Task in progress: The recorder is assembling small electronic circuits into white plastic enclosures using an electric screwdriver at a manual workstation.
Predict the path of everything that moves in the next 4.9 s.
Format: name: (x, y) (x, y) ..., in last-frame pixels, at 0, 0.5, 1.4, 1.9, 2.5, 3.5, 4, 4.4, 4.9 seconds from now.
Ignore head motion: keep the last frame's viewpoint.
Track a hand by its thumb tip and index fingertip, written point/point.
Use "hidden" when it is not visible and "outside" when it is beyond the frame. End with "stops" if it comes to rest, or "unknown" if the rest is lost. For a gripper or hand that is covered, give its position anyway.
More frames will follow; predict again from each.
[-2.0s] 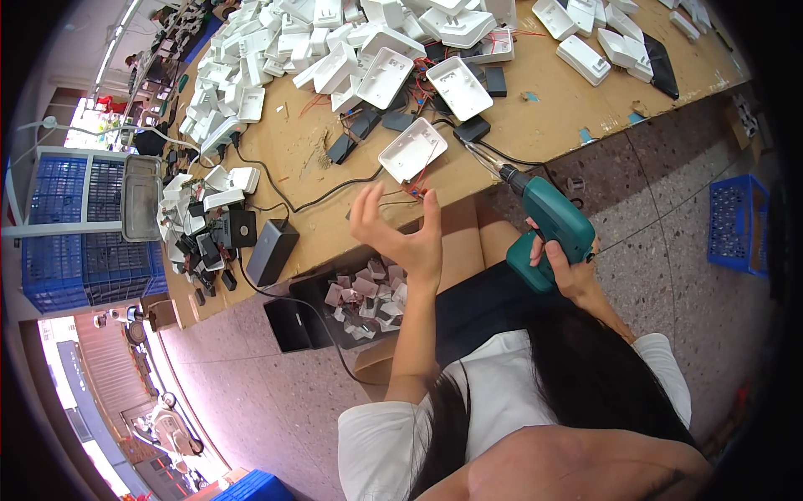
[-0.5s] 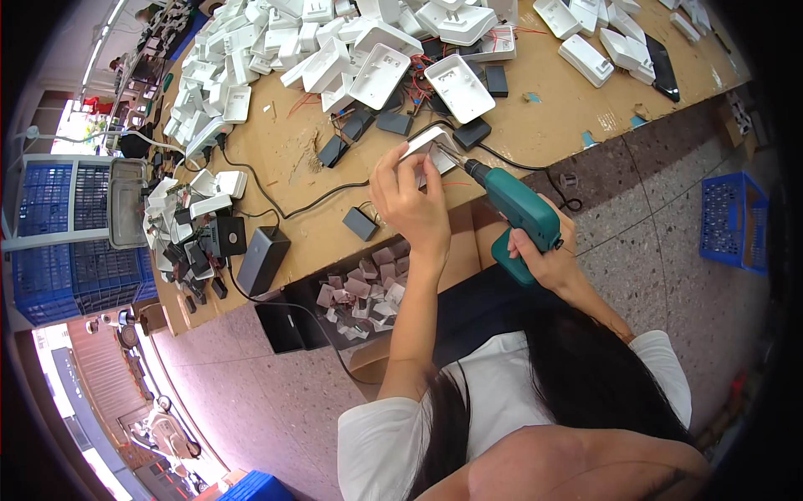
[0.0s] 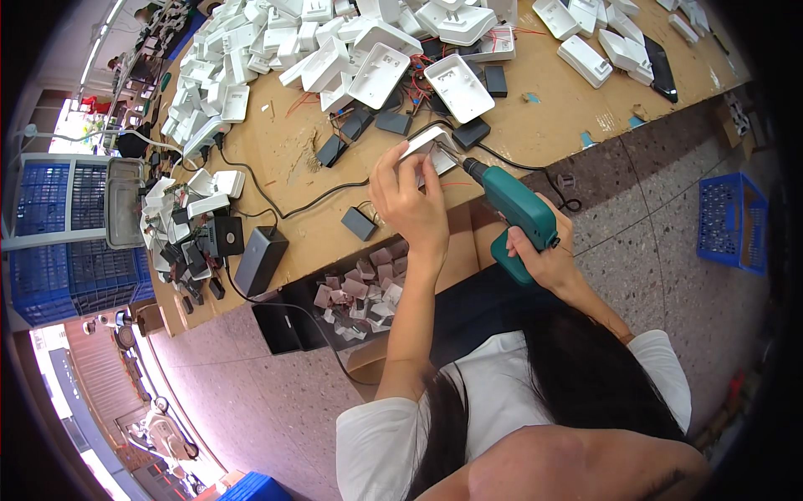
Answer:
green soldering gun: (517, 207) (519, 210) (539, 230) (595, 252) (614, 266) (554, 226) (528, 211) (521, 216) (514, 222)
white plastic enclosure: (430, 149) (432, 152) (433, 161) (460, 174) (478, 194) (438, 161) (433, 153) (428, 156) (422, 163)
left hand: (426, 161)/(420, 161) (426, 163)/(421, 162) (426, 169)/(421, 170) (449, 181)/(444, 181) (497, 220)/(495, 215) (446, 171)/(440, 172) (442, 165)/(436, 167) (437, 167)/(430, 168) (431, 171)/(424, 172)
right hand: (504, 231)/(511, 213) (505, 232)/(510, 221) (523, 254)/(523, 232) (587, 277)/(571, 246) (596, 289)/(591, 258) (542, 251)/(542, 229) (517, 237)/(524, 216) (513, 239)/(520, 220) (507, 243)/(512, 229)

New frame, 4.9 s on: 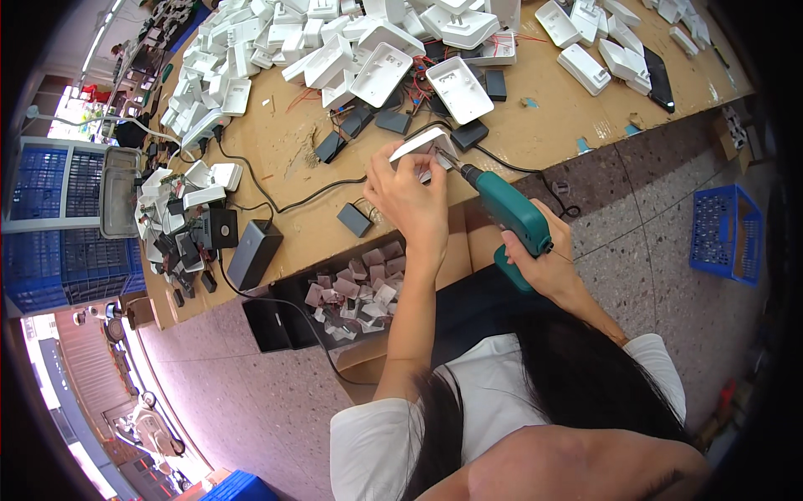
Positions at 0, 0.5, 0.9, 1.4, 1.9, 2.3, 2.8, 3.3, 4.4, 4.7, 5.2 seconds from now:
green soldering gun: (511, 212) (510, 219) (518, 230) (571, 251) (598, 341) (597, 412) (650, 316) (677, 284) (713, 296) (712, 309) (659, 293)
white plastic enclosure: (424, 152) (421, 157) (420, 167) (437, 179) (398, 270) (121, 284) (78, 248) hidden hidden hidden hidden
black module with wired circuit board: (354, 219) (354, 219) (354, 219) (354, 219) (354, 219) (271, 213) hidden hidden hidden hidden hidden
white plastic enclosure: (459, 89) (459, 89) (459, 89) (459, 89) (459, 89) (459, 89) (459, 89) (443, 115) (413, 170) stops
black module with wired circuit board: hidden hidden hidden hidden hidden hidden hidden hidden hidden (363, 25) (422, 147)
white plastic enclosure: (381, 74) (381, 74) (381, 74) (381, 74) (381, 74) (381, 74) (381, 74) (381, 74) (381, 74) (354, 111) (350, 153)
left hand: (431, 162)/(425, 162) (429, 168)/(423, 169) (429, 175)/(422, 176) (441, 187)/(435, 188) (415, 272)/(362, 236) (141, 283)/(140, 267) (220, 130)/(217, 124) (461, 136)/(448, 127) outside/(467, 0) outside (377, 253)/(374, 239)
right hand: (504, 232)/(509, 219) (498, 243)/(506, 229) (507, 254)/(511, 240) (555, 276)/(548, 255) (579, 372)/(563, 335) (574, 444)/(561, 398) (630, 356)/(609, 312) (662, 315)/(643, 281) (701, 325)/(686, 291) (699, 338)/(684, 305) (648, 324)/(628, 291)

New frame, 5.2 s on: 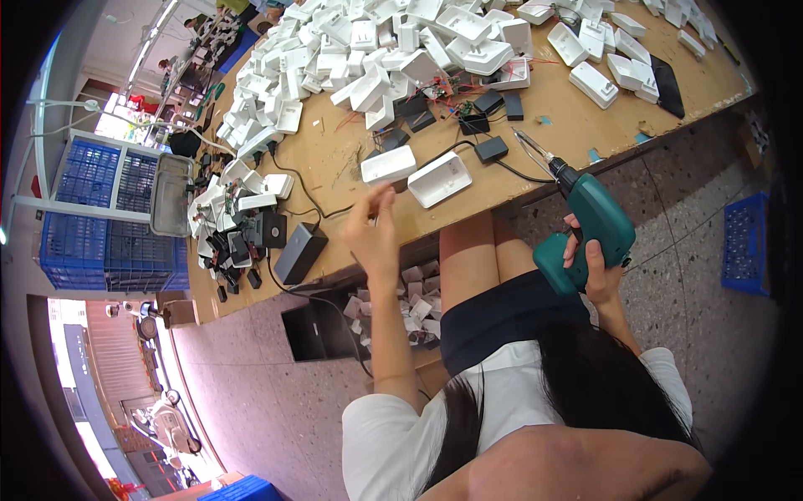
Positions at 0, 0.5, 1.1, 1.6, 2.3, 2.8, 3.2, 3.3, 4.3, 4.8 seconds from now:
green soldering gun: (598, 215) (537, 206) (535, 184) (521, 183) (508, 182) (483, 174) (477, 174) (476, 174) (458, 190) (475, 199)
black module with wired circuit board: (431, 150) (470, 228) (338, 231) (377, 213) stops
left hand: (386, 192)/(385, 185) (425, 175)/(422, 176) (379, 163)/(376, 160) (426, 171)/(422, 167) (423, 159)/(419, 159) (421, 149)/(417, 150) (416, 152)/(412, 151) (414, 153)/(412, 152) (406, 165)/(403, 165) (422, 174)/(419, 174)
right hand: (591, 240)/(572, 219) (528, 226)/(521, 211) (526, 203)/(514, 189) (509, 201)/(507, 189) (497, 201)/(497, 192) (474, 191)/(476, 179) (467, 189)/(471, 182) (466, 190)/(470, 182) (450, 209)/(456, 200) (466, 216)/(471, 209)

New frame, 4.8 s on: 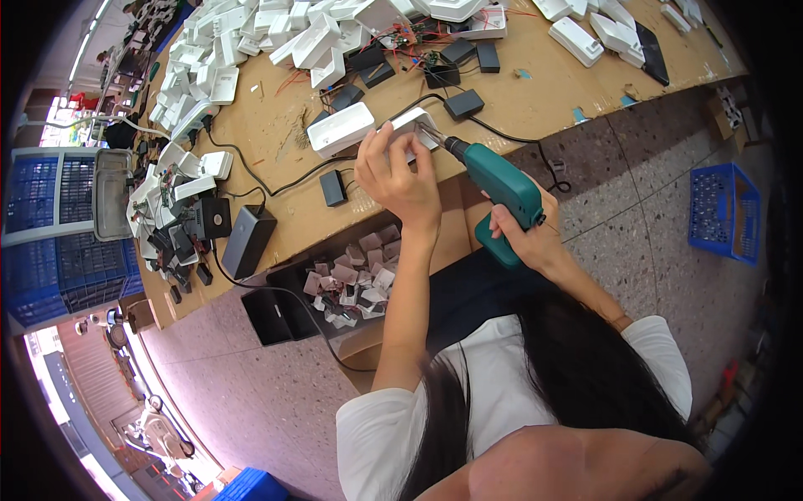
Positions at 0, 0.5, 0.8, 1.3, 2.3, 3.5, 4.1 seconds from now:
green soldering gun: (502, 182) (537, 219) (564, 230) (596, 237) (632, 215) (547, 178) (515, 174)
left hand: (413, 141)/(410, 141) (422, 162)/(418, 163) (419, 169)/(415, 168) (346, 198)/(336, 201) (493, 167)/(495, 160) (450, 131)/(448, 138) (426, 131)/(423, 134)
right hand: (490, 206)/(495, 194) (522, 245)/(517, 228) (546, 259)/(532, 238) (587, 267)/(563, 238) (623, 242)/(603, 217) (540, 205)/(541, 189) (506, 201)/(510, 184)

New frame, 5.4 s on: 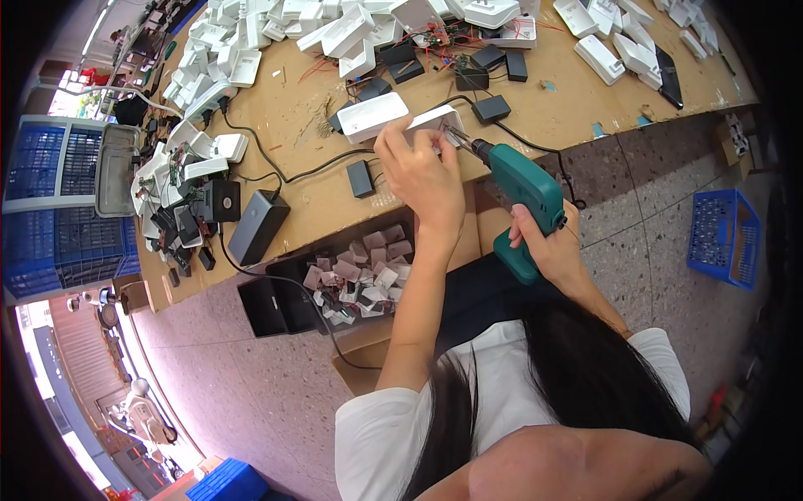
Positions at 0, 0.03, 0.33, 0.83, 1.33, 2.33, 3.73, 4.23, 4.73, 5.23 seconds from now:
green soldering gun: (524, 184) (524, 184) (528, 189) (585, 212) (673, 254) (639, 229) (559, 200) (556, 203) (559, 204) (627, 217)
white plastic enclosure: (434, 128) (433, 128) (434, 132) (465, 138) (507, 170) (506, 142) (451, 127) (444, 131) (443, 133) (458, 137)
left hand: (440, 141)/(432, 141) (439, 141)/(431, 141) (440, 144)/(432, 143) (465, 151)/(459, 151) (512, 191)/(485, 156) (512, 163)/(509, 158) (466, 142)/(457, 142) (460, 144)/(451, 143) (457, 149)/(450, 146) (468, 151)/(462, 150)
right hand: (514, 206)/(512, 204) (515, 206)/(512, 206) (518, 208)/(513, 208) (570, 238)/(562, 220) (667, 279)/(645, 254) (628, 253)/(614, 235) (545, 228)/(549, 214) (540, 229)/(545, 217) (547, 230)/(546, 217) (616, 245)/(595, 228)

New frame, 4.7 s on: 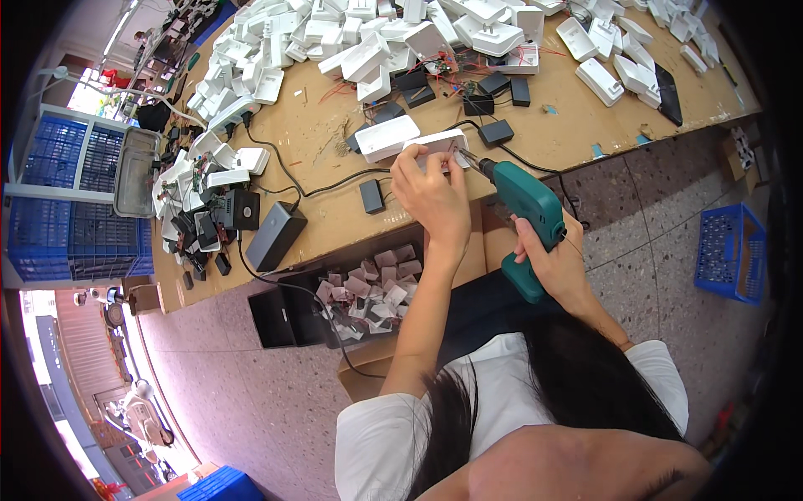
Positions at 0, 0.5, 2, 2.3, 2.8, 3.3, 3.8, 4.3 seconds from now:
green soldering gun: (528, 202) (585, 208) (667, 240) (673, 227) (694, 198) (704, 186) (717, 212) (717, 225)
white plastic enclosure: (438, 149) (448, 152) (134, 206) hidden hidden hidden hidden hidden
white plastic enclosure: (388, 138) (388, 138) (388, 138) (397, 137) (486, 157) (494, 150) stops
black module with wired circuit board: hidden hidden hidden hidden (510, 68) (515, 70) (519, 72) (537, 78)
left hand: (450, 162)/(444, 159) (458, 163)/(452, 162) (158, 175)/(145, 181) (398, 136)/(375, 136) (540, 137)/(563, 113) (520, 29)/(503, 29) (522, 28)/(510, 32) (529, 27)/(522, 41)
right hand: (517, 222)/(518, 213) (575, 231)/(559, 219) (665, 264)/(638, 247) (667, 251)/(645, 232) (692, 217)/(672, 201) (702, 201)/(684, 187) (714, 231)/(698, 215) (713, 245)/(697, 229)

